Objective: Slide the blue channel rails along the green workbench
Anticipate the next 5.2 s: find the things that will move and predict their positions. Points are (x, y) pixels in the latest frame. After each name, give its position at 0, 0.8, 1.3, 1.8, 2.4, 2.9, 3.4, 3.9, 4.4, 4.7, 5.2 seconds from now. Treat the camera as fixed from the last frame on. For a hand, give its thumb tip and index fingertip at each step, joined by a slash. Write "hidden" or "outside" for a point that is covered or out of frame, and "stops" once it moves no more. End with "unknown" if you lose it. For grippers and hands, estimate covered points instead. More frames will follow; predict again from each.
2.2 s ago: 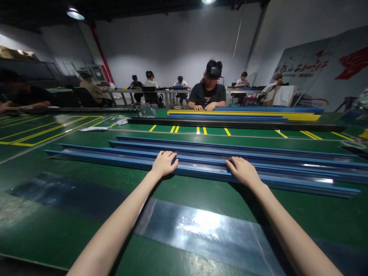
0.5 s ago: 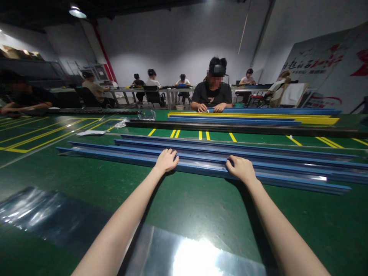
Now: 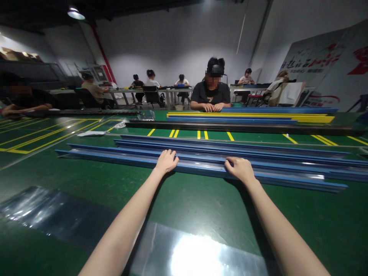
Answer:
blue channel rail: (198, 166) (171, 189) stops
blue channel rail: (236, 150) (236, 150) (231, 148) (224, 148) (218, 154) (220, 189) (211, 198) (210, 199) (200, 193) (191, 195) (175, 194)
left hand: (177, 157)/(174, 156) (185, 149)/(185, 147) (201, 153)/(200, 141) (203, 152)/(201, 138) (200, 158)/(198, 139) (192, 199)/(191, 171) (183, 207)/(184, 179) (186, 210)/(186, 180) (238, 205)/(223, 190) (226, 200)/(214, 192) (197, 191)/(193, 187)
right hand: (226, 161)/(225, 161) (229, 155)/(227, 157) (220, 154)/(221, 144) (223, 153)/(222, 140) (230, 160)/(230, 139) (228, 204)/(225, 174) (215, 214)/(215, 184) (213, 213)/(216, 185) (274, 220)/(274, 198) (265, 223)/(267, 200) (265, 222)/(267, 200)

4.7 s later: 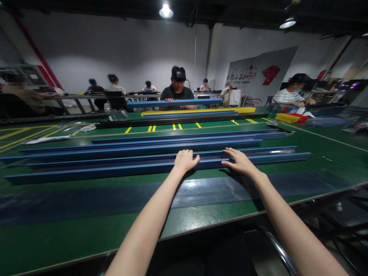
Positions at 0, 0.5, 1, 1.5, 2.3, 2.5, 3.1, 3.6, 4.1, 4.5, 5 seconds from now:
blue channel rail: (175, 166) (162, 167) (144, 168) (133, 168) (127, 169) (126, 169) (125, 169) (125, 169) (127, 169) stops
left hand: (198, 156)/(191, 156) (179, 156)/(176, 156) (182, 152)/(179, 154) (185, 153)/(182, 157) (185, 152)/(180, 158) (193, 151)/(189, 156) (190, 154)/(188, 157) (190, 154)/(188, 156) (193, 157)/(192, 157) (205, 178)/(204, 179) (199, 192)/(198, 182)
right hand: (222, 162)/(222, 152) (222, 163)/(222, 152) (199, 163)/(202, 153) (199, 163)/(199, 154) (211, 161)/(215, 153) (202, 163)/(208, 154) (202, 166)/(205, 155) (212, 164)/(215, 154) (214, 164)/(216, 154) (217, 163)/(217, 155) (217, 163)/(217, 155)

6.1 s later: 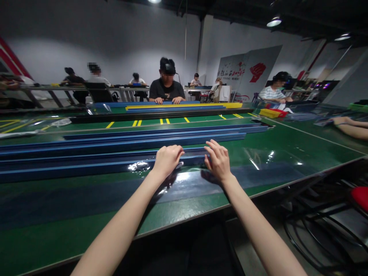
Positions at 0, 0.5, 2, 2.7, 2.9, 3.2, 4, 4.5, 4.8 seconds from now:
clear plastic film strip: (141, 166) (134, 162) (122, 160) (121, 160) stops
left hand: (183, 153)/(182, 154) (180, 150)/(180, 149) (187, 161)/(182, 150) (189, 162)/(185, 151) (189, 161)/(184, 152) (188, 159)/(181, 151) (187, 157)/(178, 154) (192, 162)/(188, 155) (189, 159)/(182, 157)
right hand: (206, 156)/(202, 148) (198, 159)/(194, 150) (218, 150)/(217, 147) (218, 149)/(217, 149) (216, 149)/(216, 150) (214, 150)/(214, 151) (209, 152)/(208, 152) (207, 152)/(206, 151) (213, 150)/(212, 151)

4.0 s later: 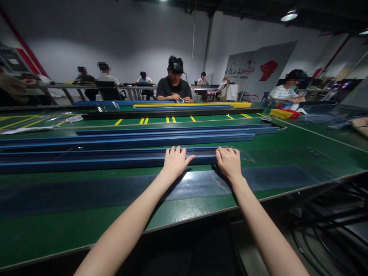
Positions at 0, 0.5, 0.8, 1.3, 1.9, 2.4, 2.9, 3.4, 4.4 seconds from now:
left hand: (194, 156)/(185, 153) (198, 161)/(194, 155) (196, 158)/(188, 156) (199, 163)/(196, 156) (198, 163)/(197, 155) (194, 155)/(186, 158) (198, 164)/(198, 157) (195, 158)/(190, 156) (198, 163)/(197, 154)

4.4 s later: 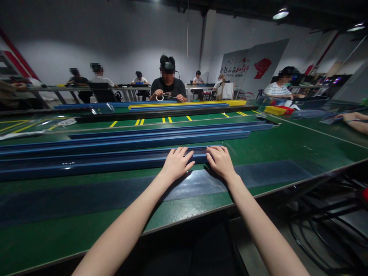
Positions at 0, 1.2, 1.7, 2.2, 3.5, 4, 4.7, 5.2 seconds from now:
blue channel rail: (113, 163) (114, 163) (117, 163) (121, 162) stops
left hand: (194, 162)/(193, 153) (193, 162)/(192, 156) (196, 158)/(198, 153) (202, 156)/(200, 156) (201, 158)/(197, 158) stops
right hand: (207, 154)/(205, 152) (222, 148)/(218, 146) (232, 149)/(227, 151) (224, 144)/(223, 150) (223, 149)/(224, 151) stops

